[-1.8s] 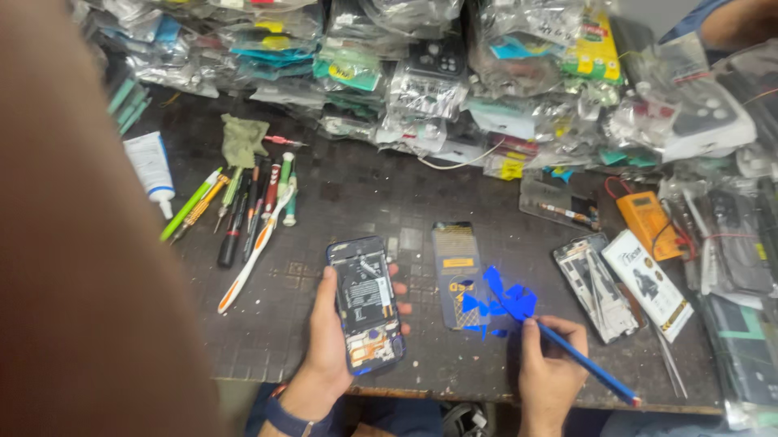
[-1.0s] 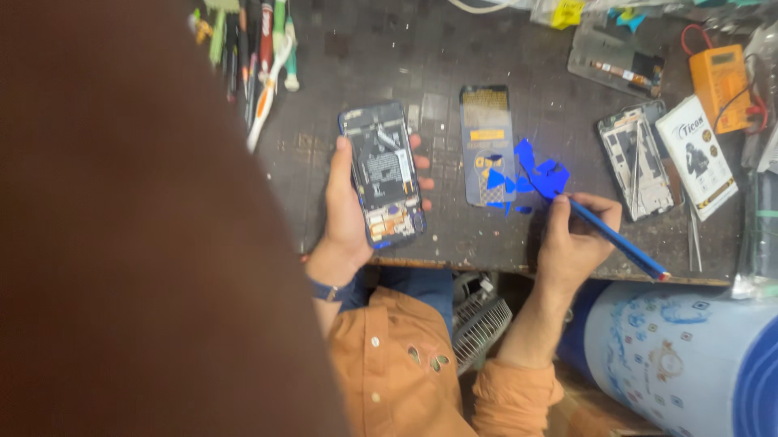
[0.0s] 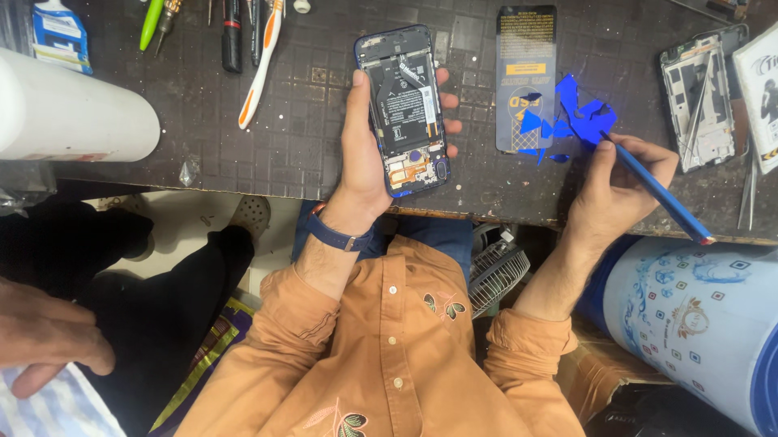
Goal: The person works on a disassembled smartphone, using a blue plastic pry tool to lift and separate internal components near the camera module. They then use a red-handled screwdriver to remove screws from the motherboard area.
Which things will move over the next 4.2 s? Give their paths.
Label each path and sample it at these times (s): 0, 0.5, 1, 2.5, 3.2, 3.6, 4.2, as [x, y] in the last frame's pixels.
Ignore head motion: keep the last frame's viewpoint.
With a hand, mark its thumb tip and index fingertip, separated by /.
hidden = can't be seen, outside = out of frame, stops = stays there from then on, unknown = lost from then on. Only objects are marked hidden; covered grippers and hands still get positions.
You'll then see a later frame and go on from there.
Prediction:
opened blue smartphone: [404, 110] [401, 111] [400, 110] [397, 112] [394, 118] [394, 116] [387, 102]
blue utility knife (pry tool): [659, 191] [656, 191] [631, 189] [497, 206] [500, 200] [496, 198] [493, 182]
left hand: [354, 73]/[441, 72] [354, 78]/[439, 74] [355, 83]/[435, 69] [341, 88]/[420, 75] [330, 93]/[420, 82] [332, 93]/[421, 85] [332, 84]/[418, 68]
right hand: [607, 143]/[631, 149] [611, 143]/[631, 145] [598, 144]/[609, 148] [446, 199]/[449, 189] [434, 185]/[451, 178] [429, 184]/[439, 176] [425, 174]/[430, 168]

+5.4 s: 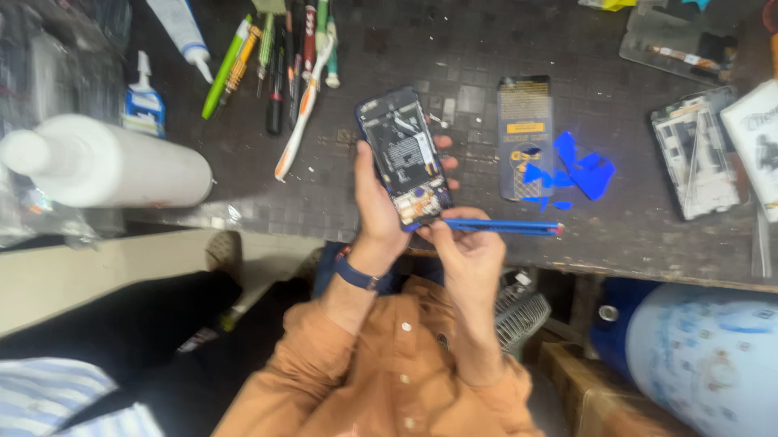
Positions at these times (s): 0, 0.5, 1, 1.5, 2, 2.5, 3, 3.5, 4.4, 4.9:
opened blue smartphone: [404, 157] [408, 160] [405, 189] [407, 164] [408, 155] stops
blue utility knife (pry tool): [498, 226] [508, 231] [493, 261] [499, 235] [498, 223] [498, 220] [500, 221] [499, 223] [498, 228] [496, 228]
left hand: [364, 143]/[428, 121] [359, 146]/[426, 122] [356, 166]/[422, 147] [358, 143]/[423, 123] [366, 137]/[428, 117] [365, 138]/[428, 117] [367, 140]/[431, 120] [368, 143]/[433, 124] [365, 142]/[432, 126] [368, 144]/[434, 131]
right hand: [440, 221]/[446, 213] [444, 229]/[451, 220] [434, 258]/[441, 250] [439, 233]/[444, 224] [442, 220]/[447, 210] [442, 218]/[448, 209] [443, 217]/[449, 209] [443, 219]/[449, 210] [442, 221]/[451, 214] [439, 219]/[444, 215]

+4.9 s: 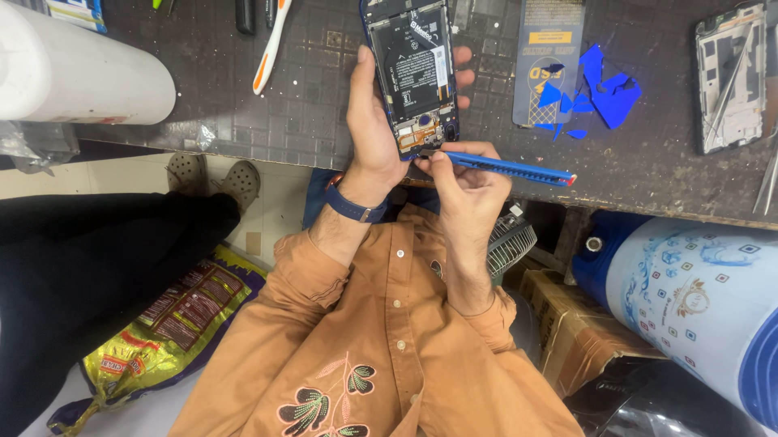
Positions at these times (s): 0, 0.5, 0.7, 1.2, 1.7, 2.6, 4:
opened blue smartphone: [412, 69] [405, 72] [403, 72] [361, 78] [352, 123] [382, 207] [380, 235]
blue utility knife (pry tool): [502, 166] [498, 168] [500, 171] [499, 202] [498, 226] [486, 268] [557, 271]
left hand: [359, 51]/[443, 38] [347, 52]/[431, 35] [344, 54]/[429, 36] [332, 75]/[377, 28] [385, 146]/[352, 85] [447, 209]/[358, 196] [451, 238]/[352, 219]
right hand: [438, 152]/[445, 147] [436, 154]/[439, 147] [436, 155]/[439, 148] [434, 168]/[447, 164] [436, 177]/[454, 177] [457, 195]/[475, 203] [487, 211]/[510, 214]

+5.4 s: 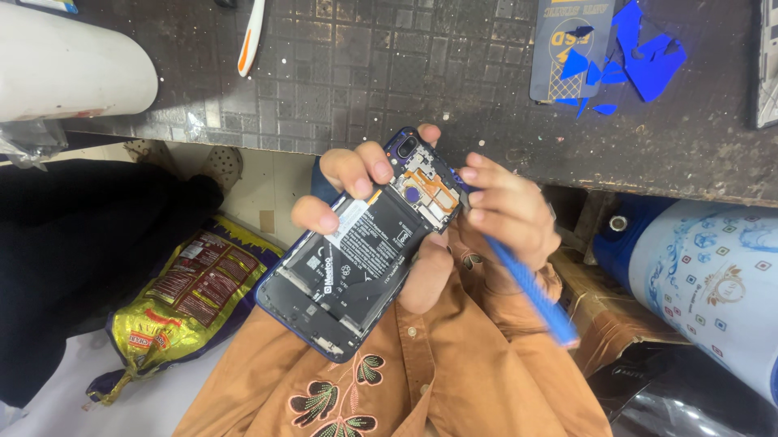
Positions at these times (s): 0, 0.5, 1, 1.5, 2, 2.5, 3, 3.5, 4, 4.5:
opened blue smartphone: [362, 243] [359, 242] [356, 238] [349, 235] [358, 240] [362, 239] [364, 199] [357, 172] [367, 175] [375, 173]
blue utility knife (pry tool): [524, 277] [494, 284] [494, 284] [517, 275] [503, 285] [556, 245] [616, 209] [459, 11] [437, 19] [437, 19]
left hand: [429, 241]/[340, 230] [401, 245]/[333, 226] [381, 242]/[330, 220] [395, 266]/[325, 211] [427, 235]/[335, 227] [447, 258]/[347, 216] [443, 208]/[355, 173] [436, 184]/[351, 148] [450, 186]/[366, 146] [458, 190]/[378, 142]
right hand: [452, 208]/[477, 209] [450, 217]/[472, 218] [453, 218]/[473, 215] [446, 206]/[478, 212] [445, 200]/[471, 207] [491, 164]/[510, 170] [511, 155]/[519, 154] [483, 42]/[514, 22] [453, 135]/[456, 123] [454, 134]/[467, 129]

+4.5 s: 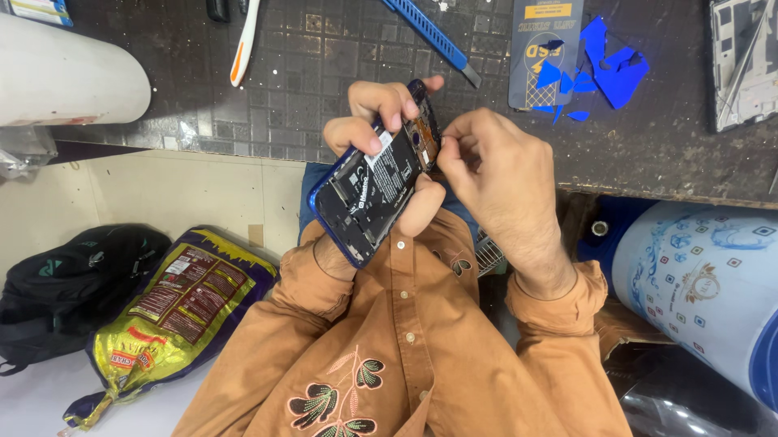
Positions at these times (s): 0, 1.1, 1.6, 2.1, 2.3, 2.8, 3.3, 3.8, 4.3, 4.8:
opened blue smartphone: [374, 172] [348, 150] [364, 162] [341, 150] [350, 152] [351, 147] [345, 146] [364, 154] [334, 127] [362, 134]
left hand: [450, 187]/[377, 143] [411, 191]/[360, 126] [429, 181]/[374, 124] [397, 190]/[353, 115] [402, 189]/[362, 117] [406, 185]/[365, 115] [400, 185]/[355, 113] [420, 184]/[376, 120] [387, 168]/[344, 101] [419, 168]/[374, 99]
right hand: [444, 140]/[457, 135] [441, 142]/[443, 136] [439, 139]/[449, 141] [439, 146]/[441, 137] [439, 145]/[444, 142] [436, 136]/[445, 139] [436, 139]/[439, 133] [442, 131]/[452, 133] [531, 94]/[525, 109] [447, 128]/[453, 125]

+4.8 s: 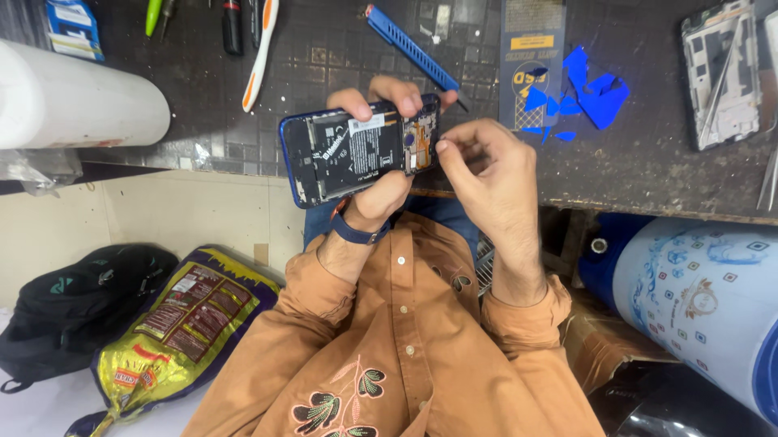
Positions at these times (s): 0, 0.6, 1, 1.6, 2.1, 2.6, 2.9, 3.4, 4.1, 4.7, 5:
opened blue smartphone: [361, 149] [365, 143] [351, 121] [356, 113] [362, 108] [354, 112] [361, 113] [364, 106] [366, 106] [361, 110] [368, 108]
blue utility knife (pry tool): [415, 55] [415, 55] [415, 55] [429, 37] [484, 36] stops
left hand: [415, 180]/[372, 117] [410, 165]/[375, 110] [378, 157]/[354, 78] [369, 141]/[374, 47] [368, 135]/[384, 47] [338, 123]/[371, 77] [360, 131]/[375, 79] [355, 111]/[374, 59] [368, 115]/[380, 69] [354, 118]/[374, 73] [345, 115]/[382, 63]
right hand: [442, 143]/[448, 140] [467, 138]/[470, 144] [507, 121]/[510, 117] [459, 75]/[476, 57] [420, 184]/[418, 173] [397, 180]/[402, 169] [385, 167]/[390, 157] [412, 163]/[415, 155] [390, 163]/[396, 155] [430, 171]/[431, 171] [553, 124]/[563, 132]

